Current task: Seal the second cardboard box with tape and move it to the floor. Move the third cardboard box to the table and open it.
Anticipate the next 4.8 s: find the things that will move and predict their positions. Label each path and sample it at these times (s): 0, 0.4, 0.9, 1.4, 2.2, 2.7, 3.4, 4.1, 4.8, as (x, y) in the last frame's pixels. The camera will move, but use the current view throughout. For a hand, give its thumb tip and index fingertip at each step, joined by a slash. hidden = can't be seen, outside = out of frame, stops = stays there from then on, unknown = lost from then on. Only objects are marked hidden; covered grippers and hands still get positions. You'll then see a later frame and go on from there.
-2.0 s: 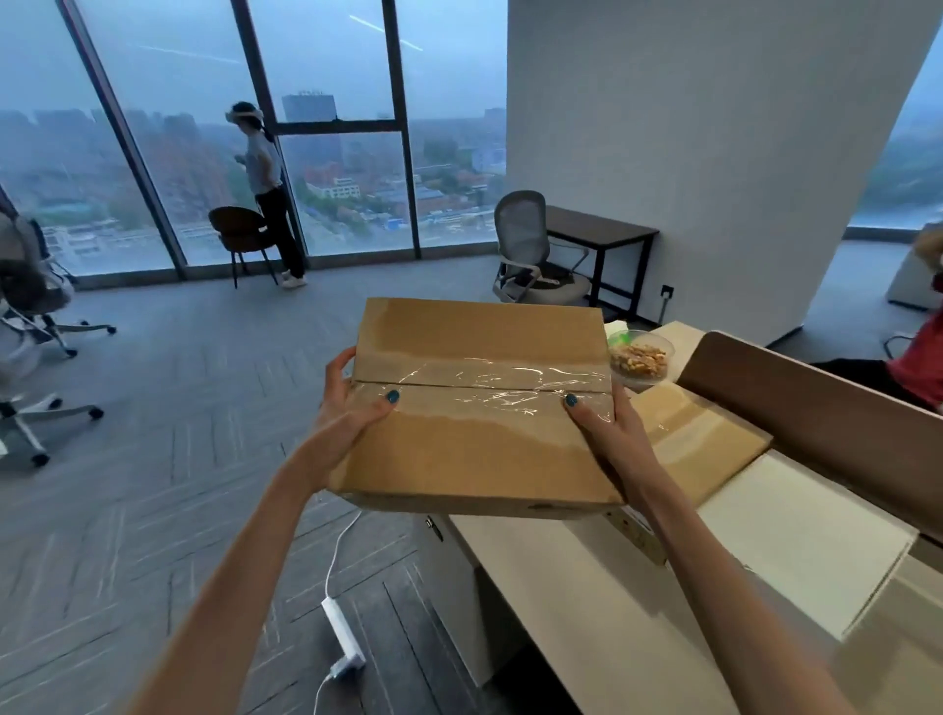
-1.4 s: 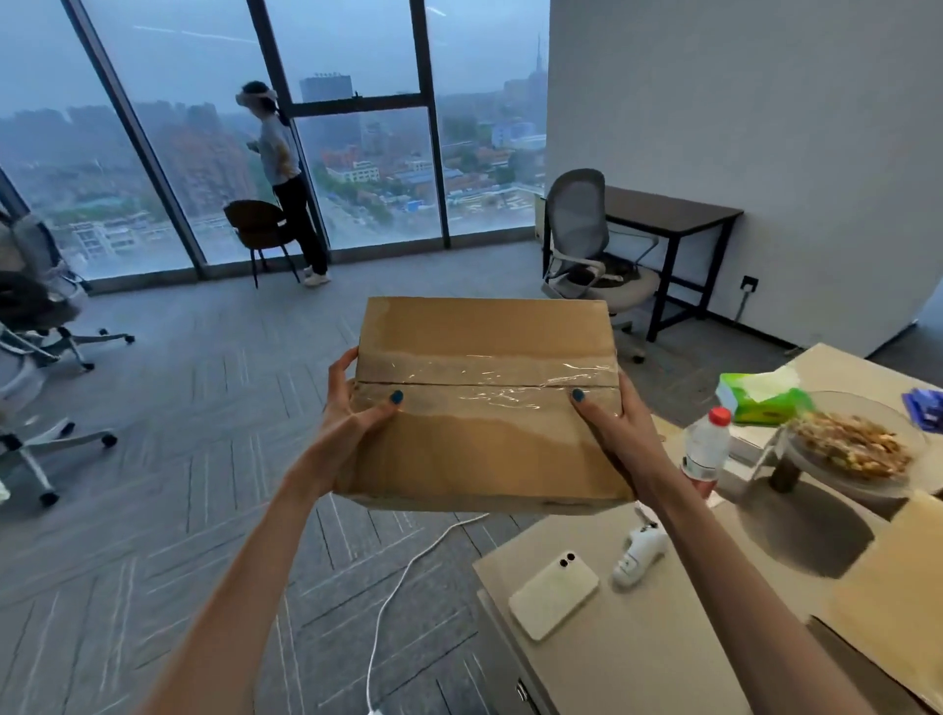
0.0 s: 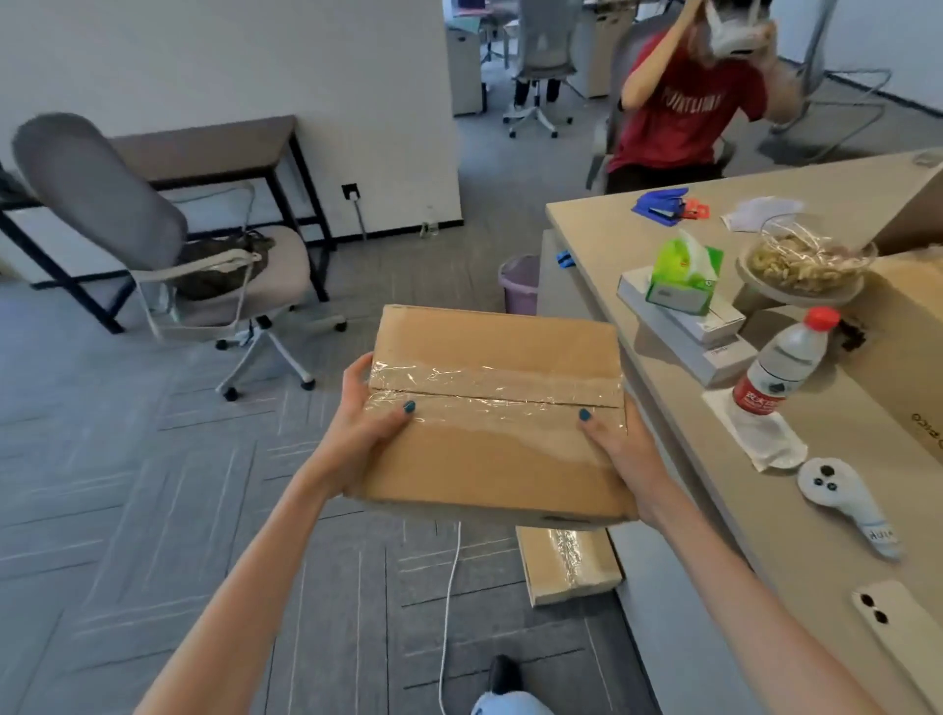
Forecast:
taped brown cardboard box: (497, 416) (540, 449) (550, 511) (553, 533) (556, 535) (570, 530) (567, 518) (564, 521) (569, 513)
left hand: (419, 407)/(383, 354) (487, 423)/(478, 384) (511, 480)/(520, 452) (520, 502)/(532, 475) (506, 503)/(499, 502) (536, 490)/(521, 477) (534, 476)/(519, 461) (547, 477)/(543, 464) (667, 504)/(679, 508)
right hand: (578, 411)/(598, 383) (589, 459)/(620, 445) (583, 538)/(605, 531) (581, 559)/(606, 557) (592, 568)/(601, 569) (593, 565)/(610, 571) (587, 549)/(619, 566) (590, 541)/(622, 552) (722, 589)/(707, 591)

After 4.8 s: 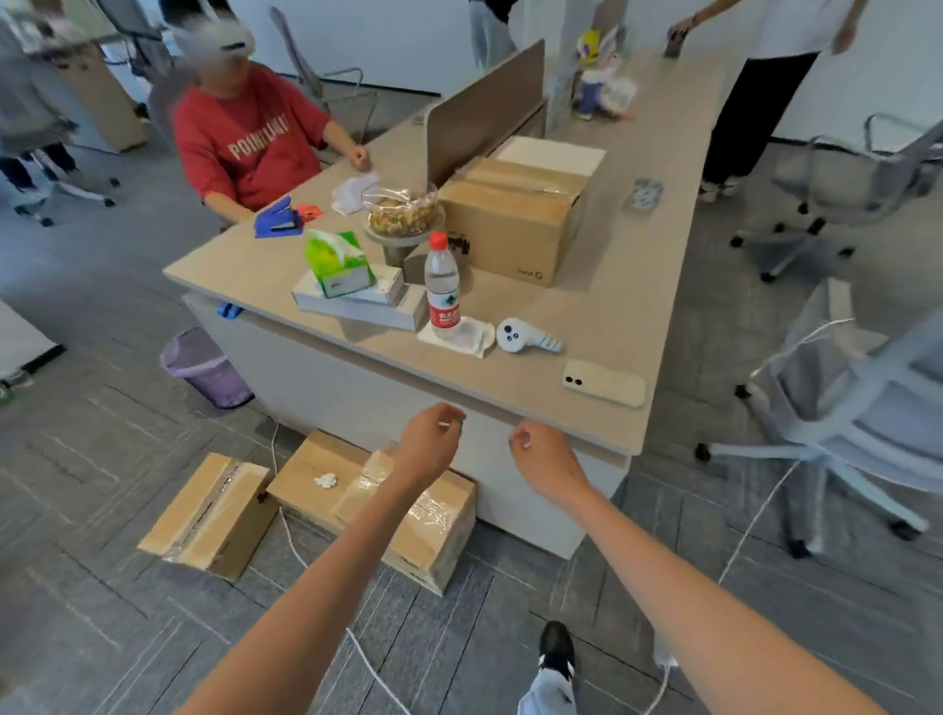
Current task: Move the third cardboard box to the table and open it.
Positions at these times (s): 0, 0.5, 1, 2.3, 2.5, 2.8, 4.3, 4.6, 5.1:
brown cardboard box with white label: (511, 218) (511, 218) (511, 218) (522, 215) (532, 203) (544, 148) (611, 128) (614, 133) (621, 126)
left hand: (455, 419)/(463, 415) (668, 276)/(675, 279) (674, 194)/(679, 197) (548, 207)/(517, 204) (559, 198)/(535, 189) (590, 144)/(566, 127) (630, 115)/(613, 103) (644, 122)/(623, 108) (668, 113)/(640, 101)
right hand: (518, 436)/(513, 446) (725, 283)/(713, 298) (735, 188)/(725, 203) (573, 183)/(571, 172) (585, 173)/(585, 154) (612, 123)/(616, 99) (650, 107)/(655, 98) (655, 112)/(653, 104) (672, 110)/(647, 94)

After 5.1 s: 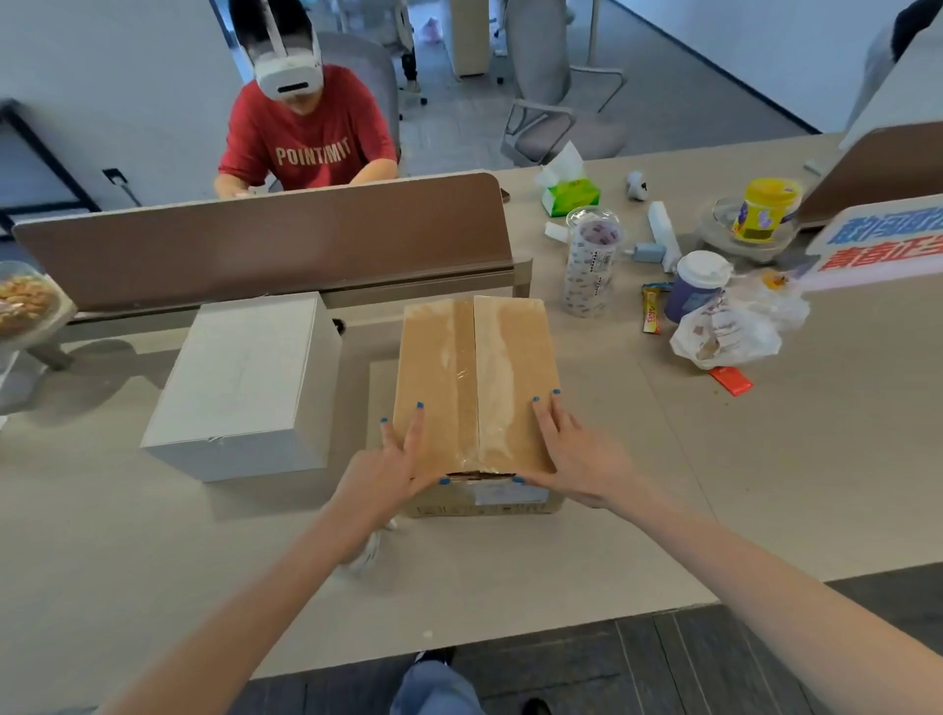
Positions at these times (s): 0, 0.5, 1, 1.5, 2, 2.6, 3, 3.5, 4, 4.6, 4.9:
brown cardboard box with white label: (476, 401) (487, 402) (490, 403) (485, 396) (477, 390) (481, 390) (485, 418) (494, 428) (499, 434) (492, 434) (495, 424)
left hand: (448, 471)/(426, 402) (404, 443)/(428, 381) (412, 433)/(396, 389) (406, 422)/(414, 379) (441, 399)/(444, 377) (439, 396)/(446, 405) (464, 477)/(464, 447) (481, 498)/(472, 482) (486, 448)/(483, 442) (469, 385)/(460, 331) (459, 373)/(465, 335)
right hand: (517, 470)/(539, 394) (552, 428)/(528, 409) (578, 435)/(583, 395) (572, 421)/(567, 397) (520, 391)/(518, 364) (510, 394)/(509, 391) (522, 486)/(509, 436) (529, 492)/(530, 467) (517, 443)/(520, 438) (519, 378)/(491, 324) (511, 358)/(494, 332)

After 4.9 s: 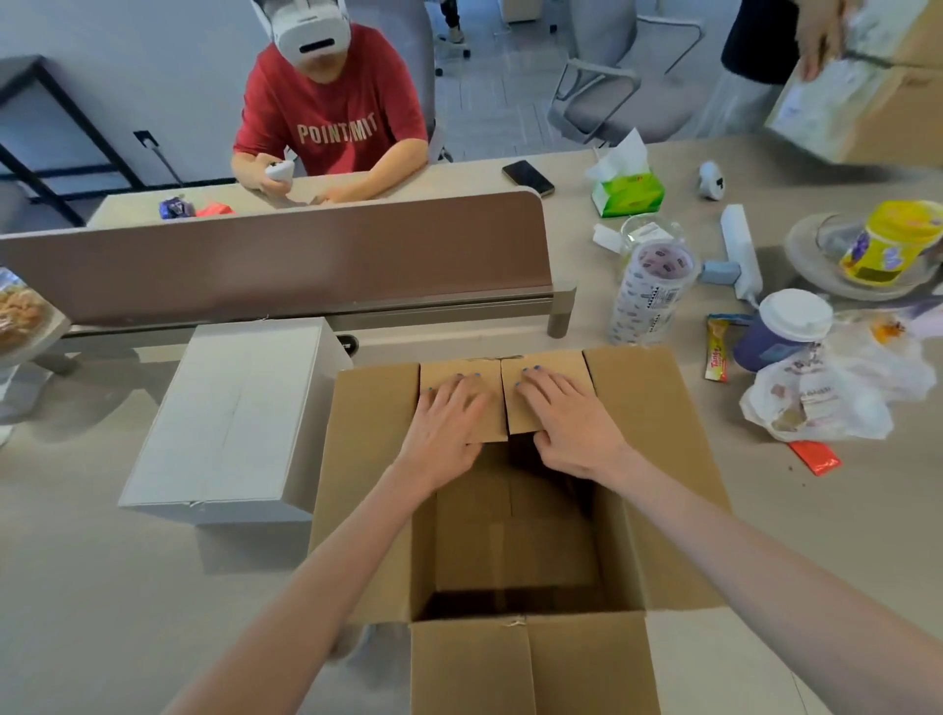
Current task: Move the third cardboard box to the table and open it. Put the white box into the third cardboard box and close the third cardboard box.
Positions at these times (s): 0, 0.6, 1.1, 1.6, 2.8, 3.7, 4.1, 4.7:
brown cardboard box with white label: (516, 516) (516, 494) (517, 485) (517, 498) (554, 488) stops
white box: (236, 417) (236, 417) (236, 417) (236, 417) (233, 419) (141, 412) (34, 402) (403, 555)
left hand: (477, 442)/(488, 394) (467, 304)/(474, 292) (480, 370)/(477, 334) (469, 373)/(468, 358) (181, 428)/(182, 401) (110, 425)/(105, 384) (21, 406)/(5, 349) (332, 497)/(310, 427)
right hand: (542, 433)/(524, 393) (537, 323)/(526, 292) (527, 360)/(522, 327) (526, 368)/(522, 350) (272, 412)/(310, 391) (188, 421)/(248, 383) (128, 409)/(203, 345) (480, 517)/(523, 418)

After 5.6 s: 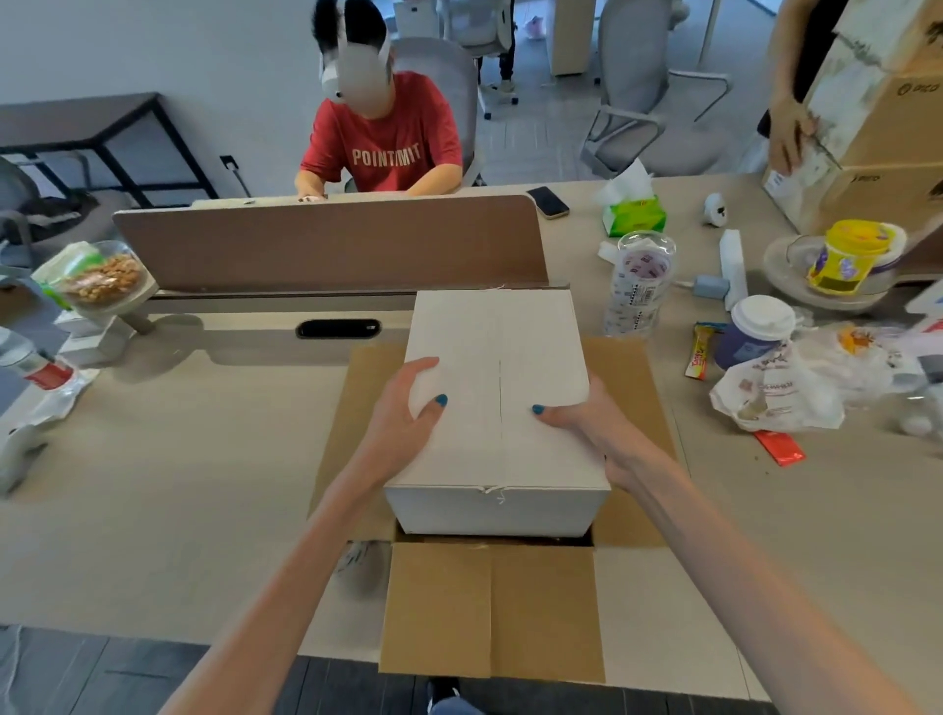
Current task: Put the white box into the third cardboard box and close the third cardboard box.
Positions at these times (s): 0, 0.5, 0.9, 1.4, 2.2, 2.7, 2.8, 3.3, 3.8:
brown cardboard box with white label: (498, 523) (498, 523) (498, 523) (498, 523) (520, 464) (516, 449) (517, 449) (520, 444) (518, 435)
white box: (500, 405) (503, 433) (518, 446) (512, 413) stops
left hand: (440, 395)/(437, 358) (460, 443)/(464, 404) (461, 464)/(471, 430) (428, 544)/(469, 515) (423, 535)/(421, 542) (440, 518)/(420, 473) (443, 513)/(410, 453) (462, 370)/(455, 342) (434, 315)/(434, 310)
right hand: (528, 417)/(549, 375) (535, 455)/(578, 400) (495, 468)/(513, 430) (571, 518)/(541, 480) (612, 538)/(609, 536) (571, 502)/(599, 452) (565, 493)/(583, 449) (545, 366)/(555, 346) (574, 304)/(573, 311)

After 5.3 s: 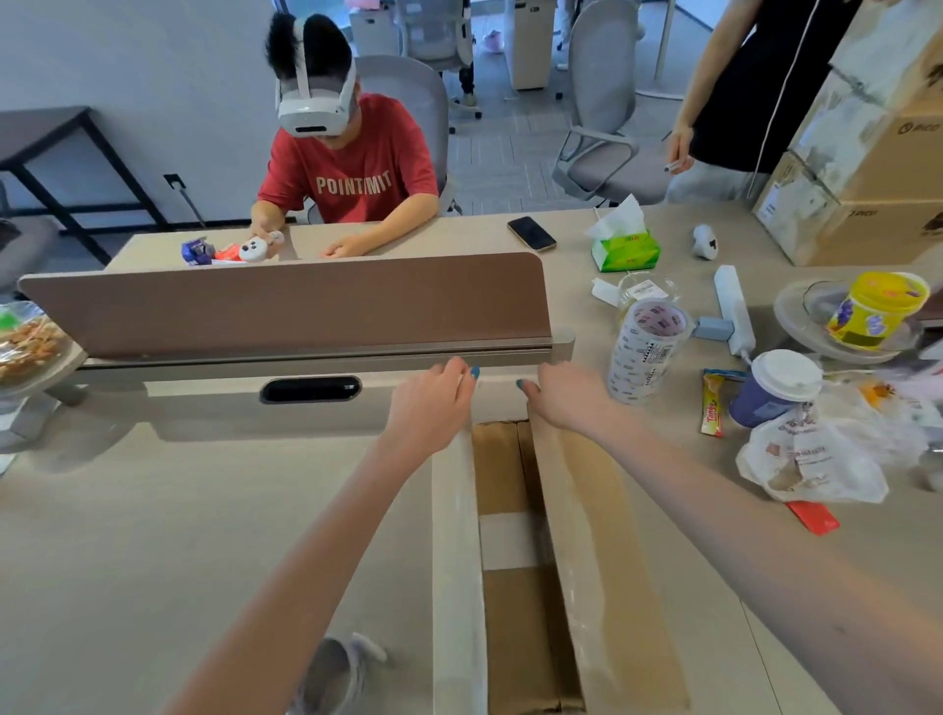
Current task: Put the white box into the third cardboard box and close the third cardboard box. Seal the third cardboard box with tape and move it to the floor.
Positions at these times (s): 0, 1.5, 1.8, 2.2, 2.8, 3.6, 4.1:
brown cardboard box with white label: (538, 560) (519, 514) (517, 531) stops
roll of clear tape: (330, 678) (330, 678) (330, 678) (319, 677) (327, 636) (373, 604) (464, 574)
small white oval cutter: (370, 647) (370, 647) (366, 663) (360, 684) (355, 646) (427, 553) (542, 466)
left hand: (466, 370)/(461, 377) (416, 474)/(428, 451) (369, 604)/(378, 584) (346, 709)/(339, 673) (334, 675)/(346, 636) (369, 574)/(351, 593) (474, 504)/(433, 566)
right hand: (524, 377)/(547, 381) (510, 465)/(516, 421) (512, 537)/(508, 495) (499, 604)/(489, 570) (401, 622)/(392, 586) (431, 529)/(449, 549) (529, 449)/(526, 461)

